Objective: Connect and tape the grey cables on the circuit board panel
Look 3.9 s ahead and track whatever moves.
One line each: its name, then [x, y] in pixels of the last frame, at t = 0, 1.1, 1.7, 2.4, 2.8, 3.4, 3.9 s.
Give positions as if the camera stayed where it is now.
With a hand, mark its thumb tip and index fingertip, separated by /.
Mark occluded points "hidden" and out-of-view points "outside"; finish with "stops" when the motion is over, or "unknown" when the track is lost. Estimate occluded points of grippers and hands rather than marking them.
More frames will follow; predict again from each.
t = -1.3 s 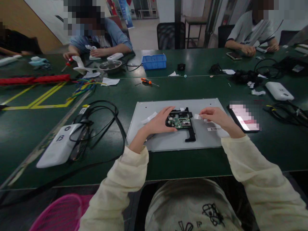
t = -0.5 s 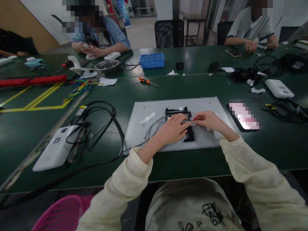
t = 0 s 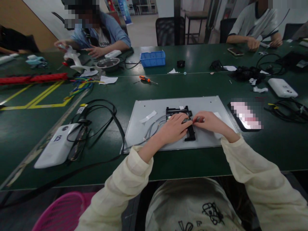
long white tape strip: [148, 117] [153, 112] [149, 118] [152, 129] [152, 130] [151, 130] [148, 129]
left hand: [186, 129]/[192, 124] [153, 116]/[157, 110] [149, 111]/[151, 110] [148, 124]/[151, 120] [147, 125]/[151, 121] [146, 126]/[149, 122] [149, 137]/[145, 127]
right hand: [195, 124]/[193, 124] [195, 117]/[194, 118] [195, 117]/[193, 118] [164, 153]/[156, 138] [159, 154]/[156, 141] [157, 149]/[153, 140] [157, 148]/[153, 141]

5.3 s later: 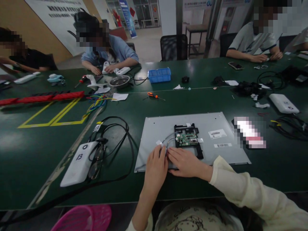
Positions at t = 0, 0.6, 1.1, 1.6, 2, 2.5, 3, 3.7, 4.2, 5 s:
long white tape strip: [160, 144] hidden hidden [161, 137] [161, 137] [161, 137] [161, 137] [162, 136] [156, 125] [155, 125]
left hand: [165, 158]/[166, 147] [165, 147]/[167, 137] [166, 134]/[166, 121] [171, 116]/[169, 110] [172, 117]/[171, 111] [173, 116]/[172, 110] [174, 116]/[173, 110] [169, 118]/[168, 110] [157, 113]/[157, 111] [166, 131]/[170, 126]
right hand: [169, 173]/[167, 155] [167, 162]/[165, 145] [166, 161]/[165, 144] [166, 161]/[165, 144] [165, 162]/[164, 145] [165, 162]/[163, 146] [166, 160]/[164, 145] [171, 147]/[166, 145] [162, 135]/[159, 132] [201, 134]/[199, 131]

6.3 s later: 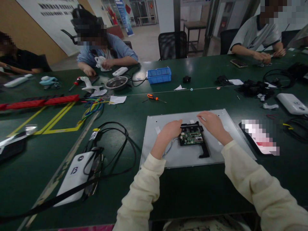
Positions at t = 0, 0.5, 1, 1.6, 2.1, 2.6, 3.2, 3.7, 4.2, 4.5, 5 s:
small white tape piece: [192, 121] [192, 122] [192, 121] [195, 119] [202, 117] stops
right hand: [199, 118]/[197, 119] [192, 125]/[190, 122] [193, 123]/[190, 119] [195, 120]/[193, 120] [206, 119]/[200, 115] [248, 138]/[260, 123] [253, 139]/[272, 122] [245, 131]/[261, 116] [201, 134]/[199, 121] [202, 134]/[202, 121] [204, 134]/[201, 123]

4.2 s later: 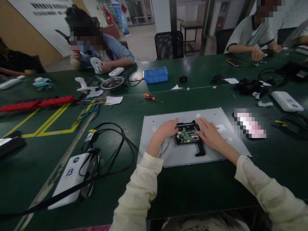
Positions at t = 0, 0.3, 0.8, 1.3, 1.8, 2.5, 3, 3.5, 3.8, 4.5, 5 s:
left hand: [177, 128]/[178, 124] [178, 128]/[179, 123] [179, 129]/[181, 123] [176, 126]/[176, 119] [160, 128]/[160, 123] [155, 126]/[159, 126] [157, 121]/[163, 117] [158, 103]/[159, 104] [158, 98]/[160, 99] [176, 106]/[175, 96] [178, 104]/[167, 121]
right hand: [198, 132]/[196, 120] [199, 132]/[198, 120] [201, 133]/[198, 122] [213, 124]/[210, 117] [213, 129]/[210, 125] [211, 128]/[210, 126] [213, 126]/[212, 123] [219, 122]/[215, 120] [220, 120]/[218, 118] [223, 120]/[218, 122] [217, 122]/[215, 122]

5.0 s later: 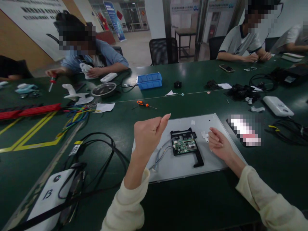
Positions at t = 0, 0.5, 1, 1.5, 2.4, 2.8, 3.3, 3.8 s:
small white tape piece: [193, 123] [193, 123] [193, 123] [193, 123] [193, 123] [192, 123] [191, 122] [186, 129]
left hand: [170, 118]/[160, 134] [184, 135]/[170, 141] [171, 155]/[169, 153] [181, 144]/[175, 132] [182, 148]/[176, 137] stops
right hand: [213, 131]/[211, 131] [216, 130]/[213, 130] [213, 130]/[210, 131] [212, 131]/[208, 131] [194, 126]/[192, 126] [193, 126]/[192, 125] [192, 125]/[189, 123] [187, 131]/[184, 131]

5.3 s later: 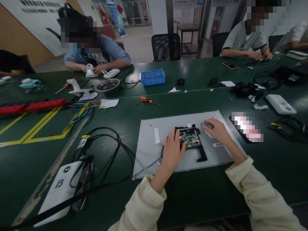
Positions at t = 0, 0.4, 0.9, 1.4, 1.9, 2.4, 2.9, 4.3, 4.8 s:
small white tape piece: [205, 126] [207, 130] [203, 136] [202, 140] [202, 140] [204, 141] stops
long white tape strip: [157, 135] [157, 135] [157, 135] [157, 135] [157, 135] [157, 135] [158, 135] [166, 148] [166, 149]
left hand: [186, 142]/[180, 130] [186, 142]/[182, 130] [190, 146]/[190, 135] [192, 148]/[192, 137] [192, 148]/[192, 137] [185, 143]/[186, 134] [155, 132]/[155, 123] [165, 141]/[165, 141] [166, 140]/[167, 136]
right hand: [205, 127]/[204, 122] [208, 130]/[206, 128] [205, 134]/[204, 134] [201, 139]/[202, 137] [201, 140]/[201, 138] [201, 140]/[201, 139] [202, 132]/[202, 135] [174, 169]/[168, 158] [173, 169]/[169, 159]

